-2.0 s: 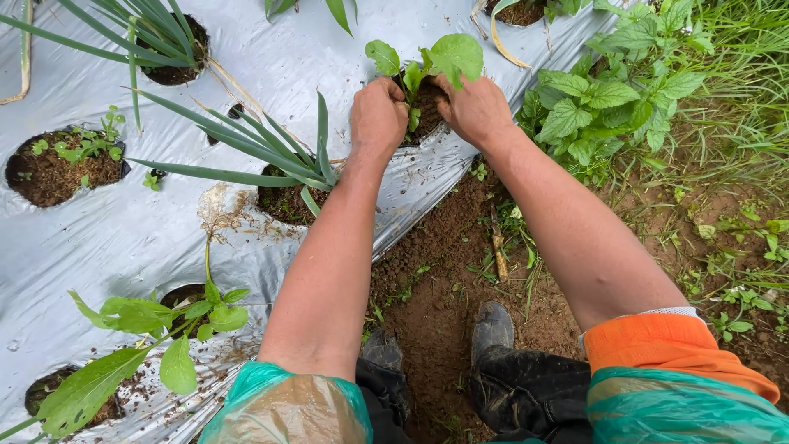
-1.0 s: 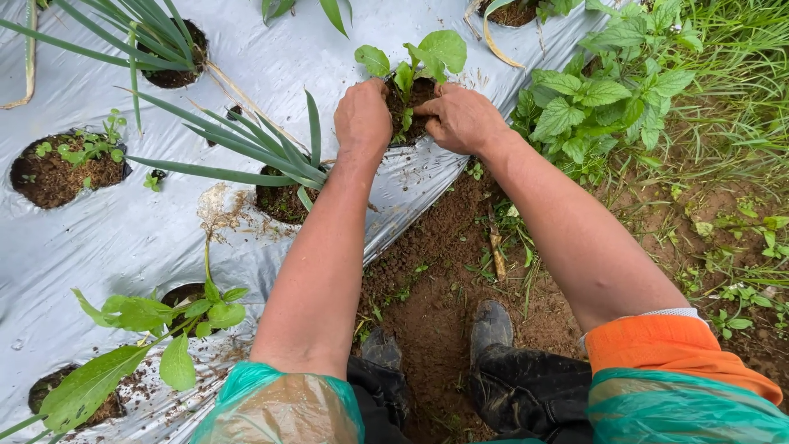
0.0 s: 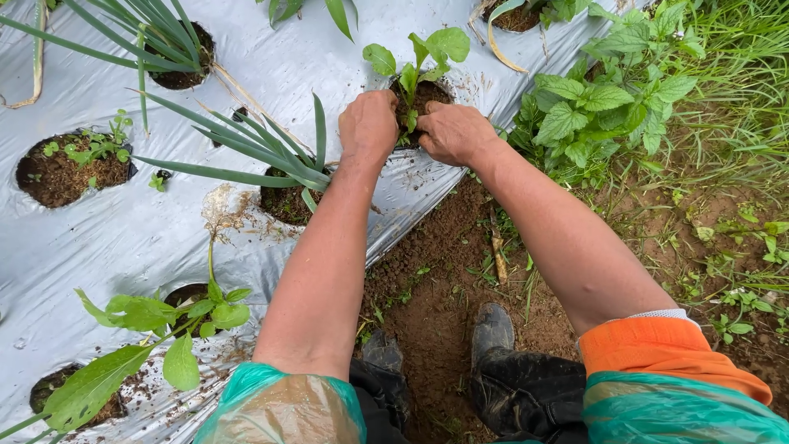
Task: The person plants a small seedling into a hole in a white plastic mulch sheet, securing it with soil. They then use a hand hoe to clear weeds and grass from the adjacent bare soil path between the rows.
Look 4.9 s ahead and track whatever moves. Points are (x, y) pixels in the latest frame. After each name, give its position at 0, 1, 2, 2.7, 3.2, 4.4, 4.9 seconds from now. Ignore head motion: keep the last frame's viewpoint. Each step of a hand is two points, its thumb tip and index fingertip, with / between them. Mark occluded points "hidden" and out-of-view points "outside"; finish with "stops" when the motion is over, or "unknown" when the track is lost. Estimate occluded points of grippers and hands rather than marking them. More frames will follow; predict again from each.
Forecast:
hand hoe with wooden handle: hidden hidden hidden hidden hidden (703, 425) (690, 381)
left hand: (382, 106)/(395, 108) (388, 122)/(402, 116) (386, 119)/(398, 113) (466, 146)/(466, 138) (487, 205)/(490, 188) (697, 284)/(705, 260) (674, 248)/(676, 235)
right hand: (425, 136)/(425, 136) (443, 114)/(429, 114) (445, 124)/(430, 126) (555, 130)/(569, 138) (612, 203)/(607, 192) outside/(787, 303) (674, 353)/(672, 367)

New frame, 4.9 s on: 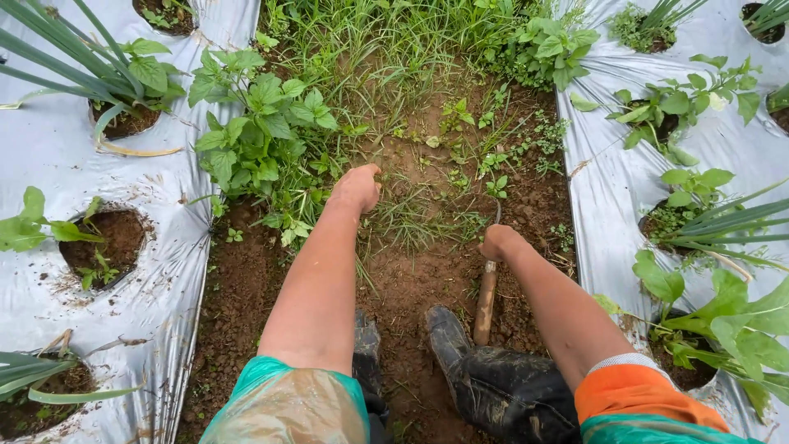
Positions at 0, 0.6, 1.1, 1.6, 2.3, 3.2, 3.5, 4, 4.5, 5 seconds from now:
hand hoe with wooden handle: (493, 250) (491, 258) (461, 211) (411, 220) (391, 209) (426, 184) (393, 208) (388, 208) (412, 204) (410, 208)
clump of grass and weeds: (411, 220) (411, 220) (411, 220) (411, 220) (411, 220) (379, 217) (376, 215) (373, 216) (369, 224) (367, 223)
left hand: (378, 185)/(378, 174) (344, 190)/(347, 184) (332, 194)/(331, 189) (340, 186)/(340, 179) (365, 193)/(362, 171) (363, 207)/(360, 209) (364, 210)/(360, 214) (364, 207)/(360, 213) (356, 221)/(355, 227) (356, 221)/(354, 225)
right hand: (479, 238)/(490, 247) (478, 274)/(498, 250) (444, 217)/(455, 224) (400, 228)/(409, 234) (382, 221)/(389, 220) (423, 193)/(425, 191) (387, 221)/(389, 224) (385, 218)/(386, 220) (404, 214)/(409, 215) (405, 218)/(409, 217)

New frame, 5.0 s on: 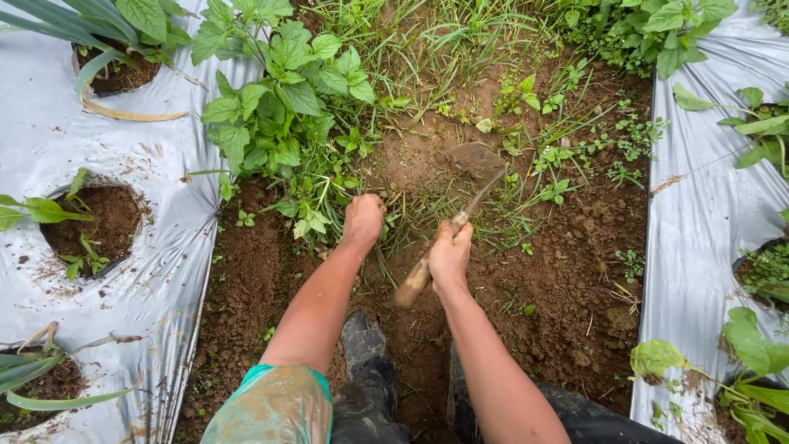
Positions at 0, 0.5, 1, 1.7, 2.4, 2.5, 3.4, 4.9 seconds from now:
hand hoe with wooden handle: (459, 221) (458, 221) (488, 227) (420, 253) (447, 246) (468, 244) (438, 244) (496, 264)
clump of grass and weeds: (399, 217) (398, 219) (402, 223) (403, 227) (401, 230) (402, 230) (386, 231) (542, 241)
left hand: (387, 215)/(385, 218) (387, 219)/(384, 221) (388, 224)/(385, 226) (386, 222)/(387, 225) (385, 225)/(386, 231) (386, 225)/(387, 230) (350, 218)/(353, 217) (493, 220)/(475, 193)
right hand: (449, 228)/(452, 225) (448, 226)/(454, 222) (477, 231)/(481, 228) (409, 263)/(415, 258) (435, 254)/(443, 250) (449, 249)/(462, 245) (429, 251)/(429, 248) (486, 267)/(488, 265)

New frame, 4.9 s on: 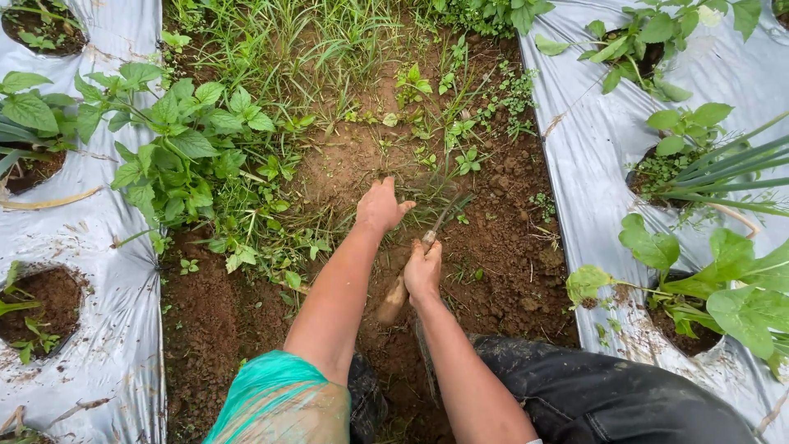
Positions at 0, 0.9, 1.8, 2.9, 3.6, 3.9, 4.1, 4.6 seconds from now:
hand hoe with wooden handle: (428, 241) (420, 247) (420, 247) (416, 249) (431, 248) (442, 248) (416, 258) (406, 261)
clump of grass and weeds: (413, 207) (426, 201) (433, 197) (404, 218) (410, 214) (411, 215) (405, 217) (395, 218)
left hand: (411, 202)/(391, 182) (421, 195)/(421, 200) (432, 196)/(431, 196) (386, 198)/(393, 205) (415, 231)/(402, 227) (407, 220)/(401, 220) (397, 215)/(393, 216) (382, 216)/(380, 221)
right hand: (418, 246)/(423, 244) (410, 259)/(416, 246) (410, 257)/(416, 245) (404, 256)/(408, 255) (419, 256)/(426, 252) (431, 252)/(440, 251) (407, 264)/(413, 261) (398, 266)/(406, 261)

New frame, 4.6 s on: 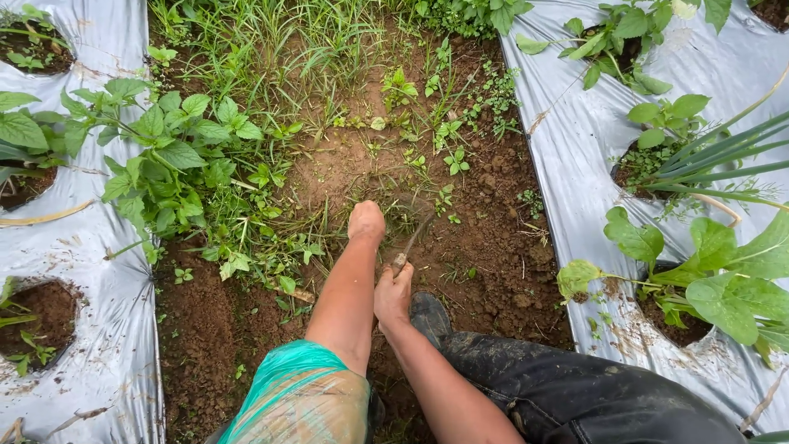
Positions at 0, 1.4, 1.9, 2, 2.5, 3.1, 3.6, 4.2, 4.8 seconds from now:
hand hoe with wooden handle: (399, 261) (427, 225) (431, 219) (398, 233) (369, 257) (379, 255) (368, 259) (391, 239) (377, 238)
clump of grass and weeds: (388, 220) (380, 207) (382, 207) (381, 207) (368, 212) (368, 216) (359, 221) (336, 227) (322, 222)
left hand: (375, 218)/(374, 223) (377, 213)/(371, 216) (378, 213)/(374, 216) (376, 212)/(372, 215) (367, 218)/(362, 222) (364, 223)/(360, 224) (354, 211)/(348, 215) (319, 201)/(298, 209) (283, 205)/(285, 202)
right hand: (391, 267)/(400, 262) (415, 228)/(428, 228) (415, 223)/(431, 221) (384, 241)/(394, 239) (364, 261)/(371, 257) (369, 265)/(376, 260) (361, 269)/(368, 264) (380, 248)/(387, 246) (360, 242)/(372, 241)

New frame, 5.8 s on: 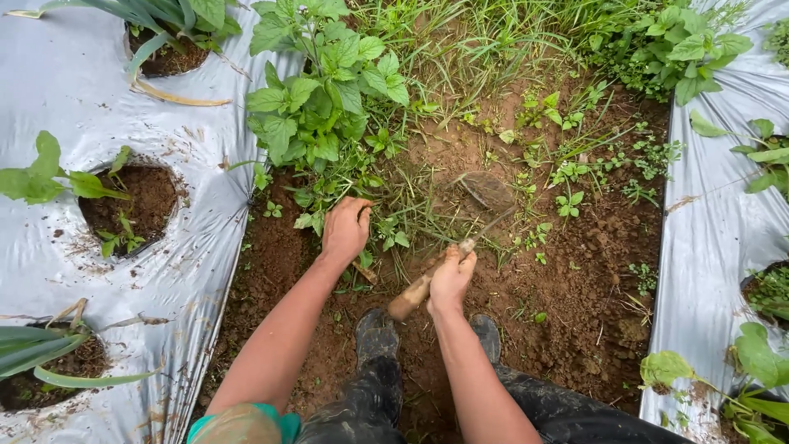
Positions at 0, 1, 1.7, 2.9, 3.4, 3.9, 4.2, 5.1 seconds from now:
hand hoe with wooden handle: (465, 248) (478, 242) (484, 242) (456, 232) (467, 208) (469, 182) (443, 188) (503, 145)
short wooden stick: (365, 271) (365, 271) (365, 271) hidden (369, 287) (366, 279) stops
left hand: (365, 210)/(370, 207) (372, 216)/(375, 213) (360, 267)/(337, 250) (360, 277)/(350, 255) (365, 277)/(361, 244) (360, 195)/(354, 180) (354, 162)/(348, 154) (370, 142)/(372, 143)
right hand: (454, 249)/(458, 247) (469, 241)/(475, 241) (476, 241)/(485, 241) (450, 235)/(450, 237) (460, 212)/(459, 216) (462, 186)/(460, 187) (433, 185)/(433, 189) (495, 146)/(491, 149)

